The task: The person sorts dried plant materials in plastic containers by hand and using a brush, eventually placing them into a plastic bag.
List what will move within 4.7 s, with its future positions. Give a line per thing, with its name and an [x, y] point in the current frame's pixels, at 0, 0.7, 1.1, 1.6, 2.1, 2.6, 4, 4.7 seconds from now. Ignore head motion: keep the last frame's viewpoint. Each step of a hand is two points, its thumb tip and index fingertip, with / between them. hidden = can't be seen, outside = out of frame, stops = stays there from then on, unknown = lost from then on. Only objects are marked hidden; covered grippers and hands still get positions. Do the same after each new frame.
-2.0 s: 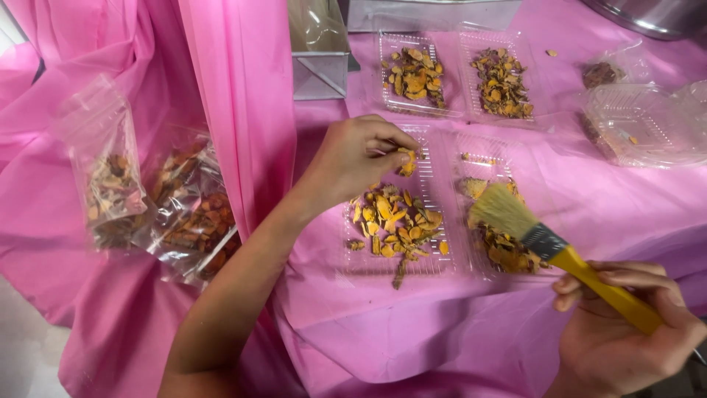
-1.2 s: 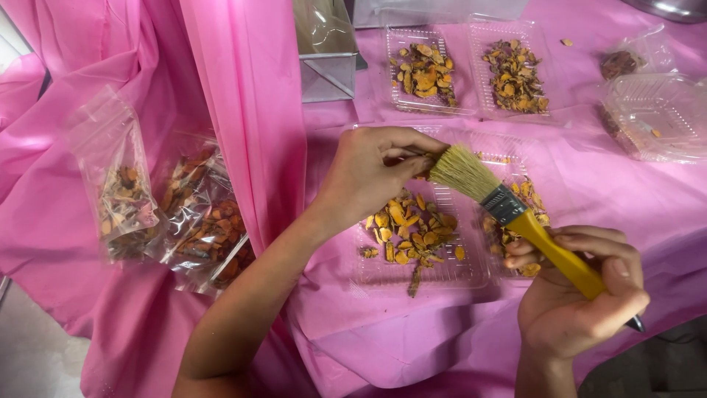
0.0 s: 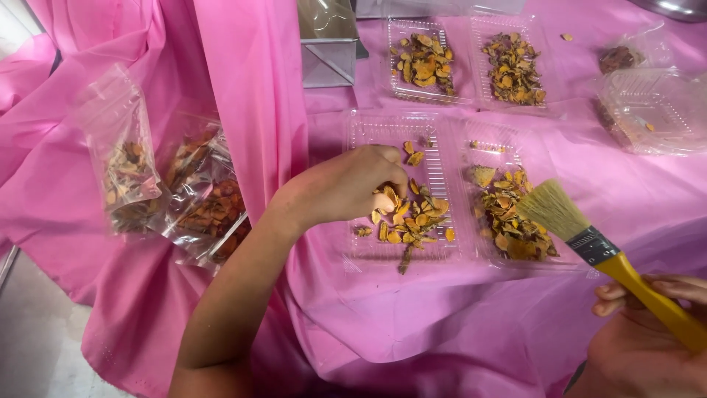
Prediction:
yellow-handled paintbrush: [613, 264] [526, 229] [533, 229] [518, 250] [533, 254] [678, 310] outside [513, 280]
pinch of dried yellow slices: [389, 195] [414, 172] [433, 170] [449, 163] [452, 173] hidden hidden hidden
pinch of dried yellow slices: hidden hidden hidden hidden hidden hidden [426, 197] [468, 189]
left hand: [368, 194]/[407, 201] [420, 173]/[423, 170] [427, 174]/[436, 169] [440, 171]/[445, 164] [449, 178]/[456, 174] [556, 191]/[531, 203] [406, 197]/[426, 206] [460, 198]/[467, 194]
right hand: outside/[656, 288] [618, 275]/[568, 258] [623, 280]/[577, 258] [626, 297]/[563, 280] [632, 297]/[578, 286] outside outside [625, 340]/[567, 306]

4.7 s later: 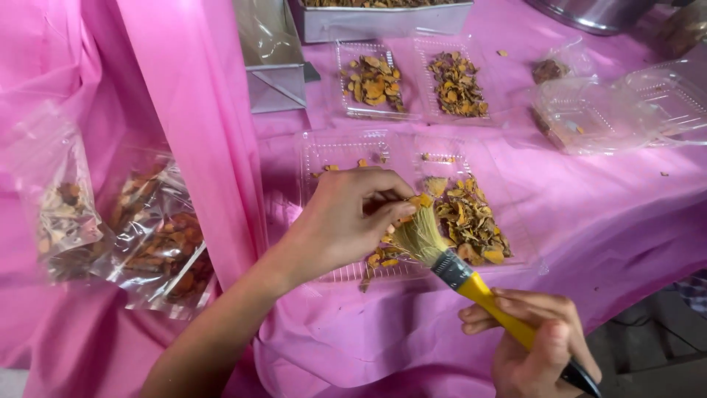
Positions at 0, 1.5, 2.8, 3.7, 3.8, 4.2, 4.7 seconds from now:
yellow-handled paintbrush: [473, 286] [568, 315] [628, 331] [577, 326] [571, 325] [542, 313] [436, 293]
pinch of dried yellow slices: hidden hidden hidden [343, 212] [344, 210] [340, 206] [383, 207]
left hand: [414, 213]/[420, 208] [385, 223]/[398, 230] [448, 189]/[468, 198] [312, 218]/[342, 229] [311, 215]/[333, 232] [323, 209]/[335, 215] [370, 216]/[372, 220]
right hand: [574, 333]/[523, 305] [679, 363]/[602, 336] outside/[661, 353] [675, 378]/[616, 345] [668, 375]/[607, 342] [644, 352]/[577, 335] [528, 337]/[494, 303]

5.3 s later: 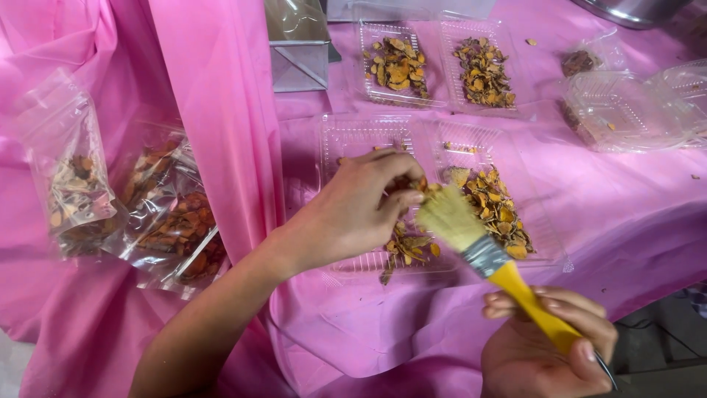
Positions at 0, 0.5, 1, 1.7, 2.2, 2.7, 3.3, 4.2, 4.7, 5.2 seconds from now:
yellow-handled paintbrush: [506, 275] [618, 328] [644, 358] [599, 341] [569, 317] [552, 313] [496, 282] [486, 292] [641, 336] [615, 326]
pinch of dried yellow slices: [421, 189] [448, 199] hidden hidden hidden hidden hidden hidden hidden hidden
pinch of dried yellow slices: hidden hidden hidden hidden hidden [391, 230] [401, 209] [424, 208] [513, 181] hidden
left hand: [411, 194]/[418, 192] [440, 202]/[442, 206] [427, 239]/[411, 244] [412, 226]/[415, 237] [386, 255]/[413, 225] [363, 231]/[396, 239] [400, 218]/[425, 206] [413, 219]/[430, 201] [503, 183]/[519, 171] [341, 180]/[343, 196]
right hand: [582, 344]/[544, 310] outside/[675, 374] [697, 394]/[657, 372] outside/[649, 371] [674, 377]/[627, 343] [648, 364]/[603, 334] [596, 339]/[554, 309] [617, 359]/[543, 312] outside/[690, 372] [656, 346]/[611, 338]

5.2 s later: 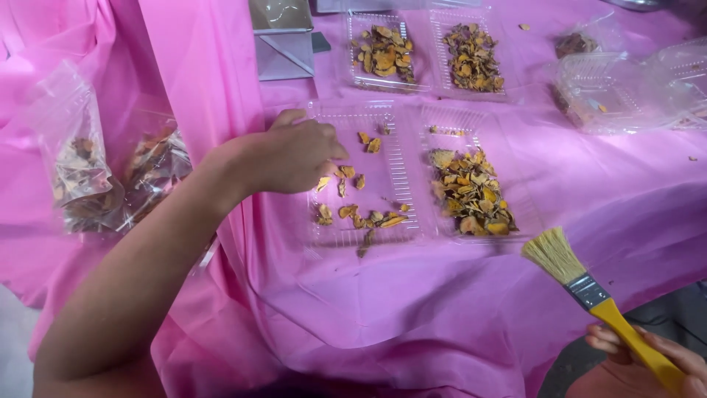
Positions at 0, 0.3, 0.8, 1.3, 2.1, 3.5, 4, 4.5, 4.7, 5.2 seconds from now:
yellow-handled paintbrush: [604, 310] [596, 305] [590, 307] [584, 307] [571, 308] [452, 267] [644, 298] [619, 296] [603, 291] [517, 265]
pinch of dried yellow slices: hidden hidden [374, 214] [388, 218] hidden [395, 178] hidden hidden hidden hidden
pinch of dried yellow slices: [369, 142] [369, 142] [369, 142] [369, 142] [369, 142] [369, 142] [372, 143] [376, 144] [377, 146] [436, 174]
left hand: [317, 157]/[319, 173] [323, 229]/[352, 184] [348, 202]/[374, 216] [371, 227]/[365, 238] [349, 218]/[366, 242] [394, 187]/[403, 179] [484, 149]/[490, 152] [384, 169]/[376, 155] [364, 148]/[375, 163] [441, 193]/[450, 180]
right hand: [644, 329]/[601, 322] [683, 371]/[648, 330] [678, 372]/[637, 330] [671, 374]/[631, 334] [656, 371]/[619, 341] [565, 308]/[506, 280] outside outside/[666, 319] [695, 366]/[655, 318] [658, 364]/[586, 297]

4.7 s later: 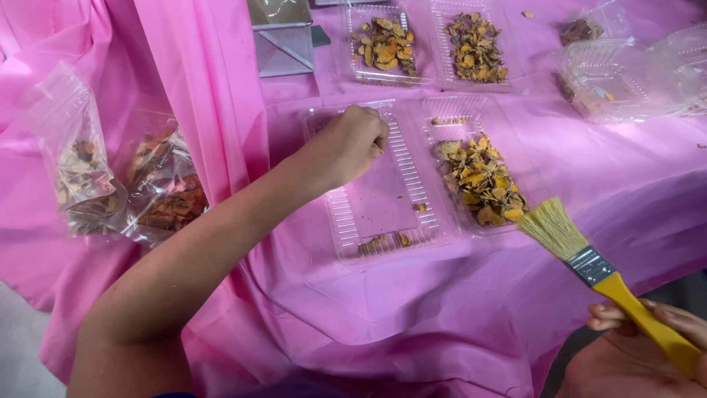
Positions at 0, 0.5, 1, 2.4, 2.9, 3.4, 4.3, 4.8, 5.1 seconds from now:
yellow-handled paintbrush: [610, 285] [526, 264] [635, 265] [573, 158] [582, 164] stops
empty clear zip bag: hidden hidden hidden hidden hidden hidden [437, 123] [451, 133] [447, 153]
pinch of dried yellow slices: [379, 144] [440, 171] hidden hidden hidden hidden hidden hidden hidden
left hand: [366, 146]/[377, 160] [445, 190]/[453, 176] [500, 183]/[512, 185] outside [253, 1]/outside [290, 16]/outside [359, 79]/[371, 52] [381, 88]/[394, 54] [386, 97]/[409, 78]
right hand: [703, 358]/[662, 311] [668, 358]/[593, 291] outside/[666, 283] [563, 195]/[553, 178] [572, 208]/[565, 187] [575, 213]/[565, 191] [512, 192]/[547, 116] [528, 212]/[564, 144] [525, 187]/[532, 157]

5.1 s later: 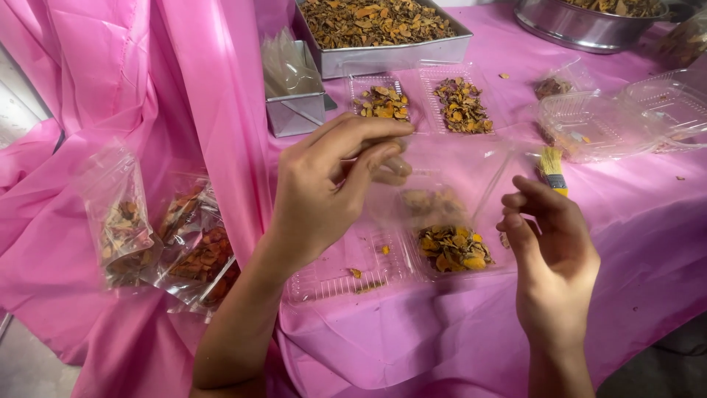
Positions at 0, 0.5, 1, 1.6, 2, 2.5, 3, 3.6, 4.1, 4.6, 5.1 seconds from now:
empty clear zip bag: [442, 186] [471, 153] [487, 152] [495, 188] [507, 204] [501, 206] [502, 215] [507, 220] [502, 220] [418, 252] [422, 232]
left hand: [389, 146]/[406, 131] [408, 156]/[402, 104] [409, 149]/[405, 113] [417, 169]/[408, 169] [436, 186]/[435, 179] [423, 190]/[419, 197] [426, 192]/[428, 199] [431, 175]/[440, 178] [429, 177]/[434, 170] [450, 315]/[464, 200] [433, 274]/[449, 195]
right hand: [513, 214]/[516, 188] [524, 212]/[523, 209] [535, 223]/[534, 220] [547, 223]/[551, 215] [544, 231]/[545, 221] [541, 247]/[521, 244] [541, 264]/[521, 251] [530, 281]/[505, 232] [517, 291]/[485, 253] [434, 292]/[403, 267] [443, 280]/[408, 259]

